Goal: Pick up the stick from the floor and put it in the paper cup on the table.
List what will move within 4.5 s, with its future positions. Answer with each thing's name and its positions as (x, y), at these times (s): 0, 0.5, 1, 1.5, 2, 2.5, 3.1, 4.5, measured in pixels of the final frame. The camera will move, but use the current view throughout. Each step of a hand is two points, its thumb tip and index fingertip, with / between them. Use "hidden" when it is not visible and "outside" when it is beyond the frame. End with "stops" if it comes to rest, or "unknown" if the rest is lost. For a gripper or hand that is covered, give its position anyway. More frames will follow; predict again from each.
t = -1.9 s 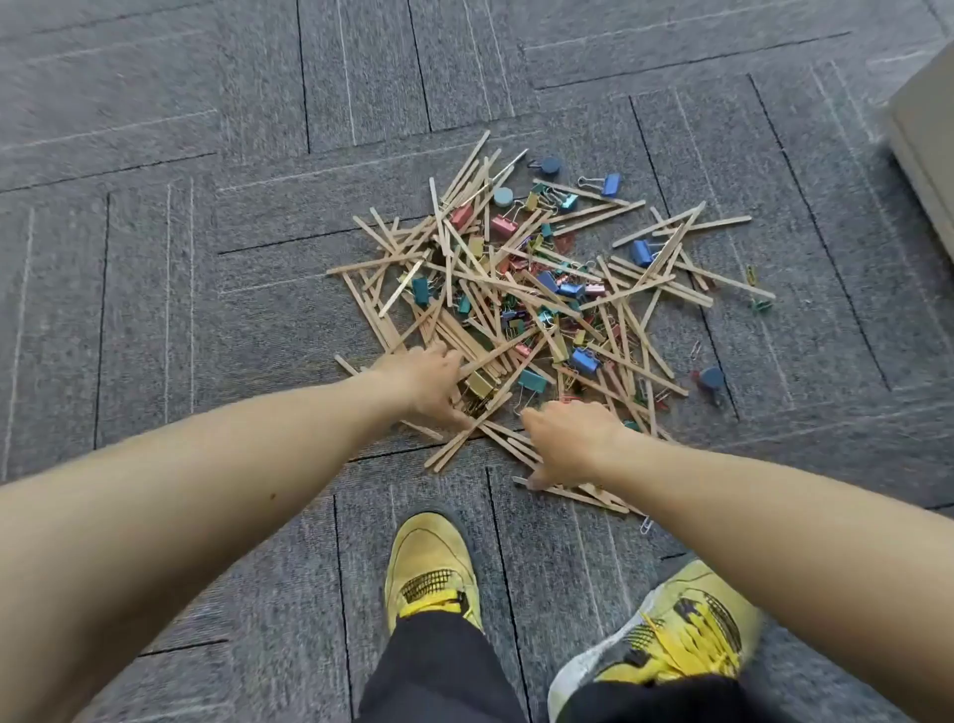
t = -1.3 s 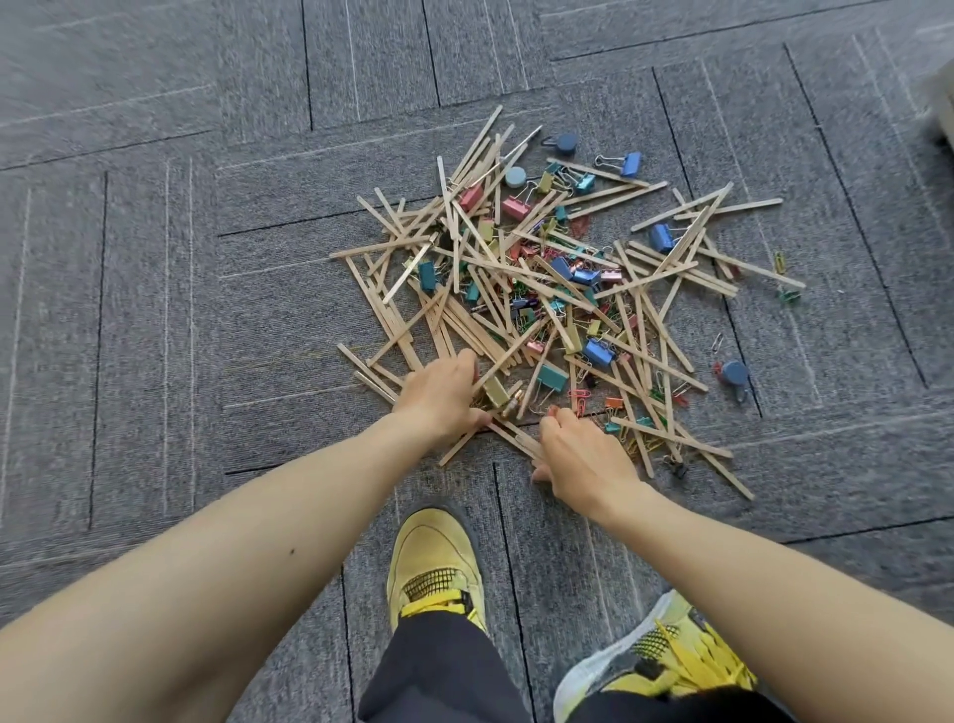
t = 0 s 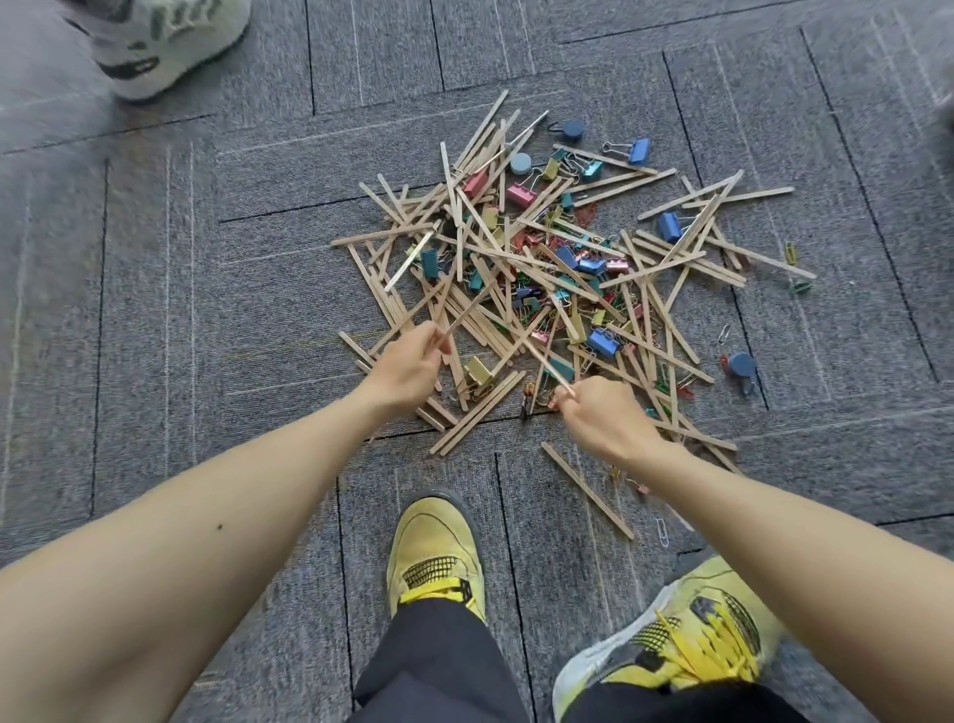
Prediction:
bunch of wooden sticks: (599, 425) (585, 453) (595, 441) (592, 441) (621, 363) (619, 368) (625, 390) (674, 351)
bunch of wooden sticks: hidden hidden hidden hidden hidden (483, 408) (475, 403) (440, 359)
few wooden sticks: (425, 350) (389, 376) (385, 383) (457, 378) (505, 422) hidden hidden hidden
left hand: (443, 348)/(451, 357) (409, 416)/(409, 372) (412, 384)/(404, 388) (488, 388)/(472, 397) (548, 437)/(534, 463) (498, 359)/(491, 402) (497, 411)/(472, 408) (455, 330)/(463, 332)
right hand: (558, 394)/(572, 429) (554, 454)/(575, 457) (565, 413)/(567, 425) (566, 361)/(562, 387) (651, 309)/(628, 332) (630, 318)/(593, 336) (603, 343)/(588, 373) (635, 329)/(649, 341)

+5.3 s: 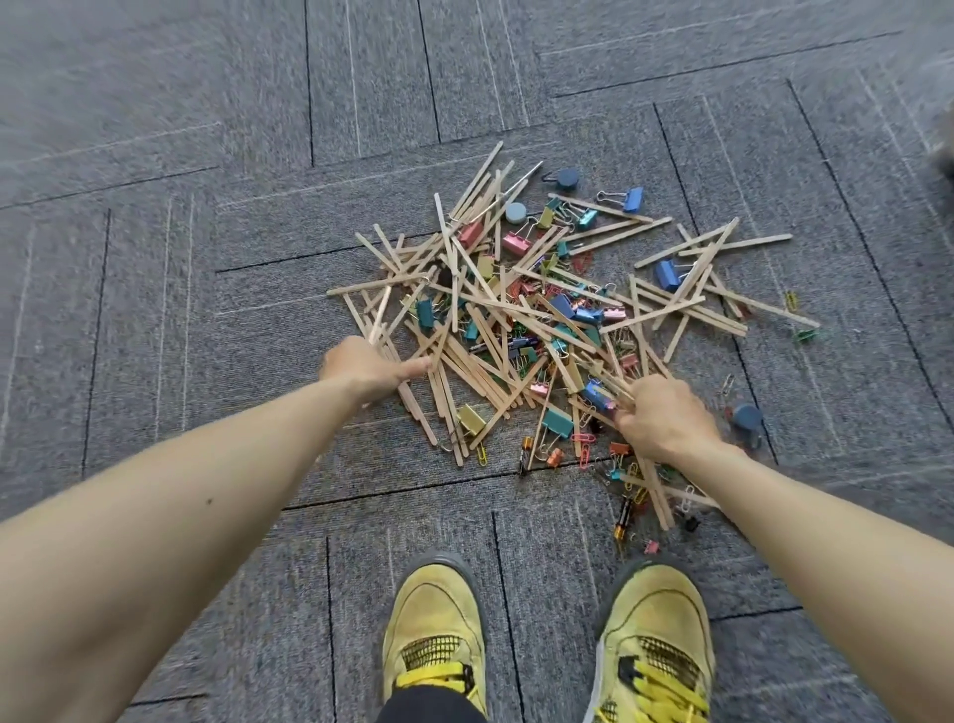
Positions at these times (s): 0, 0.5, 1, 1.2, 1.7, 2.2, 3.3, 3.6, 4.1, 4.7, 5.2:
bunch of wooden sticks: (653, 410) (621, 384) (617, 391) (635, 385) (620, 387) (575, 371) (578, 387) (580, 382) (575, 385) (567, 385) (524, 399)
bunch of wooden sticks: (373, 350) (420, 360) (424, 378) (416, 378) (396, 381) (369, 409) (418, 380) (422, 379) (427, 375) (408, 391) (381, 398)
left hand: (431, 357)/(386, 379) (481, 366)/(431, 364) (449, 369)/(436, 378) (437, 361)/(438, 373) (420, 363)/(424, 368) (421, 383)/(394, 403) (486, 392)/(434, 381) (470, 413)/(431, 377) (458, 376)/(439, 383) (438, 370)/(443, 380) (415, 374)/(419, 389)
right hand: (623, 414)/(632, 424) (568, 371)/(587, 409) (574, 367)/(570, 394) (597, 352)/(579, 383) (585, 354)/(573, 375) (541, 334)/(533, 361) (550, 379)/(559, 392) (543, 367)/(547, 386) (541, 362)/(544, 383) (536, 370)/(533, 384) (445, 405)/(479, 412)

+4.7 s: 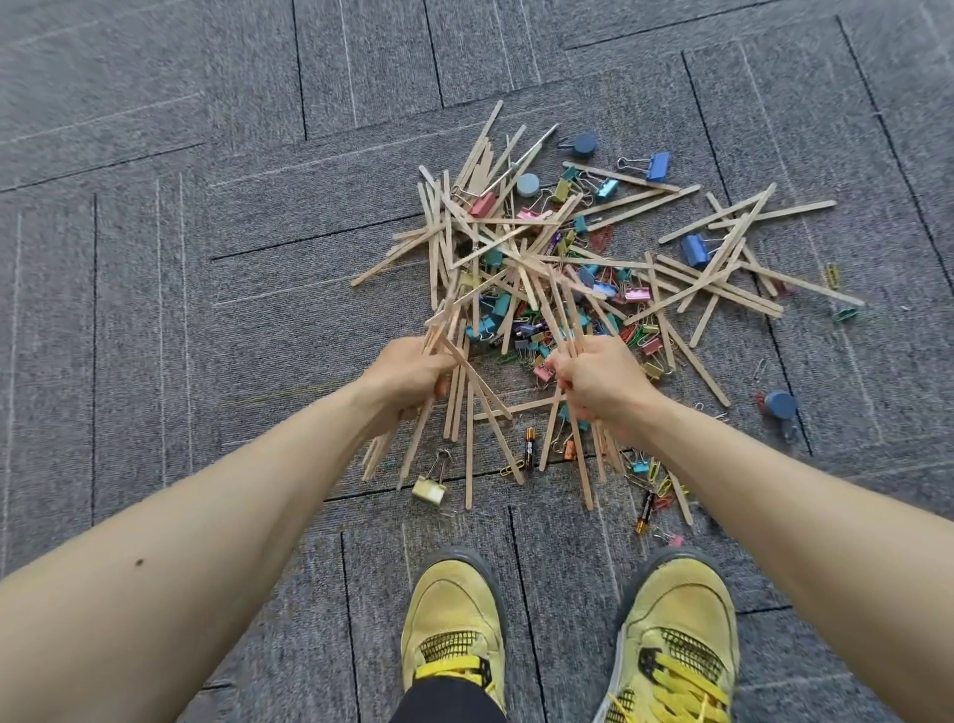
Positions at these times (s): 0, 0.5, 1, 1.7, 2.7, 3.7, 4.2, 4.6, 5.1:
bunch of wooden sticks: (586, 376) (540, 392) (512, 407) (552, 390) (577, 387) (584, 404) (574, 406) (562, 404) (574, 360)
bunch of wooden sticks: (417, 385) (389, 393) (370, 396) (411, 395) (443, 398) (408, 396) (404, 405) (379, 398) (391, 386)
left hand: (448, 362)/(453, 371) (425, 366)/(429, 382) (411, 356)/(421, 368) (435, 366)/(433, 382) (469, 398)/(458, 410) (429, 418)/(414, 408) (410, 412)/(411, 416) (400, 393)/(395, 407) (411, 353)/(413, 359)
right hand: (552, 360)/(549, 374) (456, 400)/(493, 405) (486, 400)/(488, 411) (512, 394)/(510, 394) (553, 384)/(540, 391) (526, 400)/(542, 391) (521, 405)/(535, 396) (531, 381)/(534, 403) (532, 338)/(536, 356)

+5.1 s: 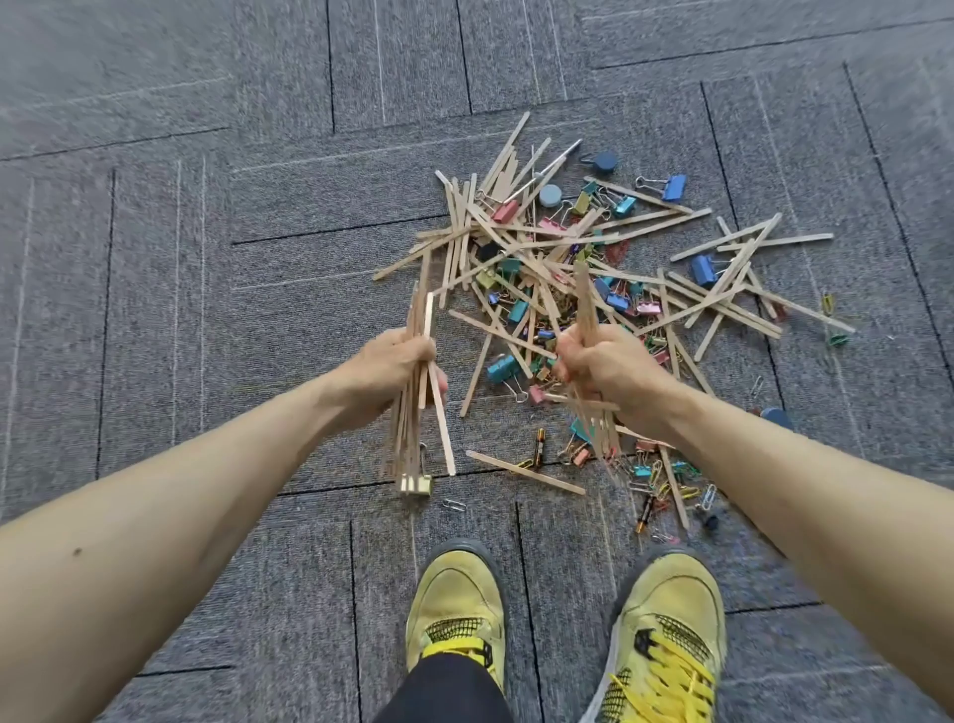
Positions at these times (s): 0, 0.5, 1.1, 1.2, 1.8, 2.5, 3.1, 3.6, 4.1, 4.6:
bunch of wooden sticks: (593, 365) (642, 333) (694, 350) (707, 350) (734, 390) (745, 413) (696, 442) (766, 379) hidden hidden
bunch of wooden sticks: (414, 380) (467, 373) (507, 387) (516, 385) (553, 392) (539, 404) (528, 397) (568, 335) hidden hidden
left hand: (436, 350)/(437, 355) (495, 343)/(497, 346) (546, 363)/(538, 374) (561, 361)/(556, 378) (565, 390)/(569, 401) (562, 415)/(555, 413) (574, 397)/(560, 411) (619, 315)/(608, 333) unknown
right hand: (554, 342)/(558, 360) (617, 275)/(607, 304) (665, 299)/(681, 337) (674, 310)/(686, 349) (705, 342)/(708, 365) (697, 369)/(694, 401) (647, 434)/(675, 436) (735, 387)/(746, 403) unknown

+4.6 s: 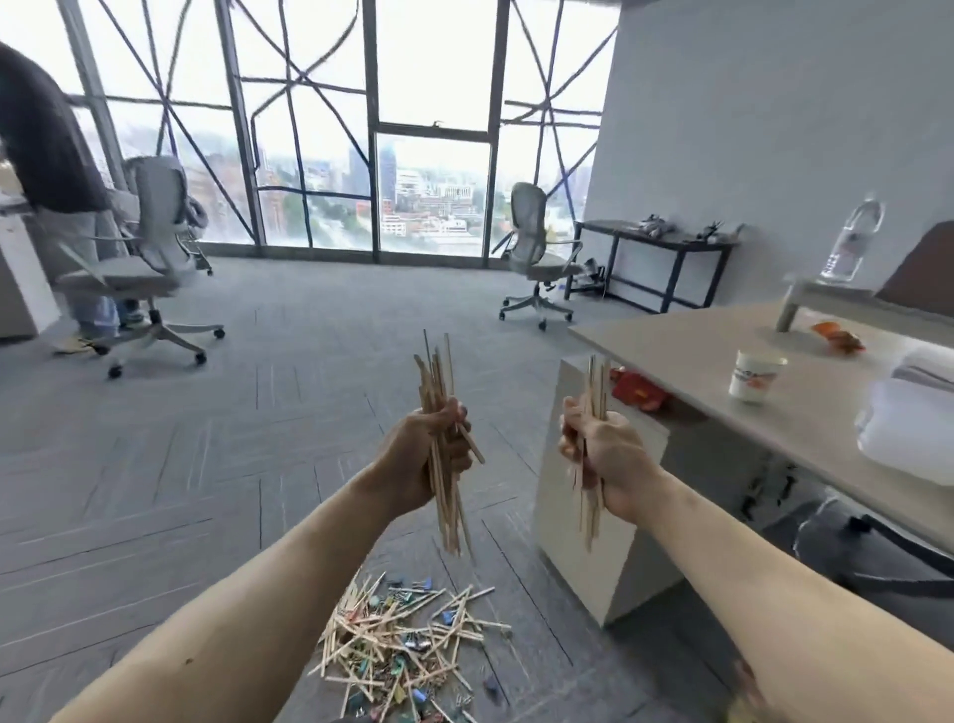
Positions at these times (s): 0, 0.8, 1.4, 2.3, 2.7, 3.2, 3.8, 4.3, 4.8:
bunch of wooden sticks: (592, 450) (777, 422) (896, 315) (826, 321) (808, 328) (798, 335) (792, 338) (783, 342) (774, 356)
bunch of wooden sticks: (443, 447) (667, 397) (721, 309) (739, 288) (738, 302) (740, 314) (740, 317) (740, 330) (735, 339)
left hand: (460, 408)/(463, 417) (684, 365)/(690, 373) (737, 272)/(743, 282) (746, 269)/(752, 269) (747, 289)/(755, 290) (750, 300)/(760, 302) (754, 305)/(757, 316) (754, 319)/(762, 332) (755, 331)/(755, 336)
right hand: (561, 405)/(564, 421) (771, 372)/(765, 394) (903, 266)/(887, 286) (840, 289)/(823, 301) (818, 297)/(792, 317) (807, 304)/(787, 323) (801, 309)/(782, 323) (779, 316)/(771, 336) (763, 331)/(752, 350)

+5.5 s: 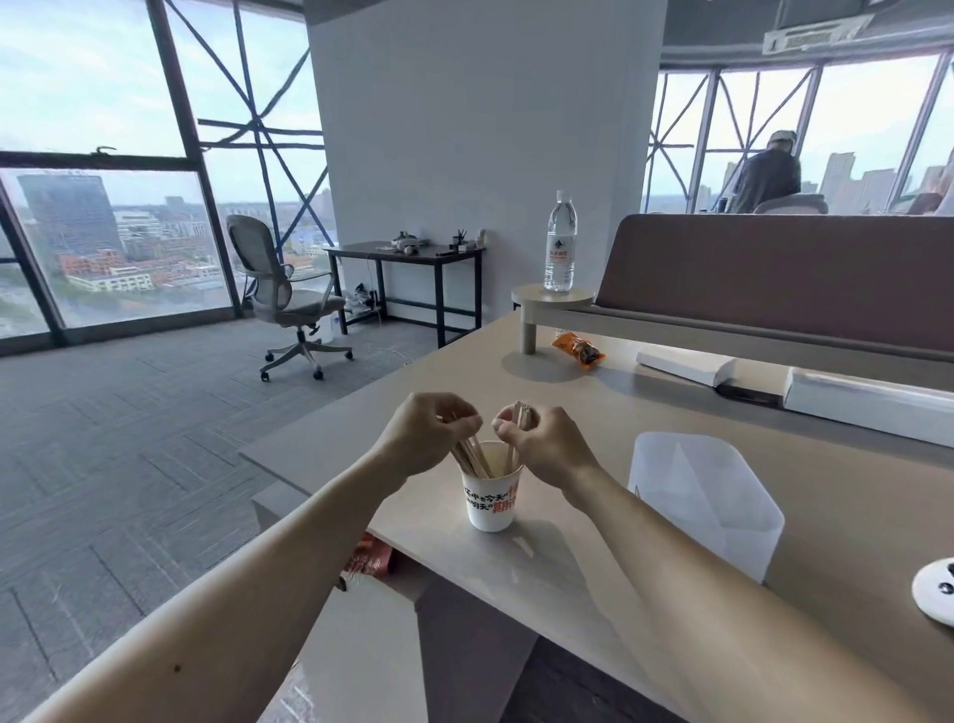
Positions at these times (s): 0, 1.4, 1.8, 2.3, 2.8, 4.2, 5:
bunch of wooden sticks: (513, 447) (505, 543) (505, 543) hidden hidden hidden hidden
bunch of wooden sticks: (471, 455) (443, 548) (443, 548) hidden hidden hidden hidden

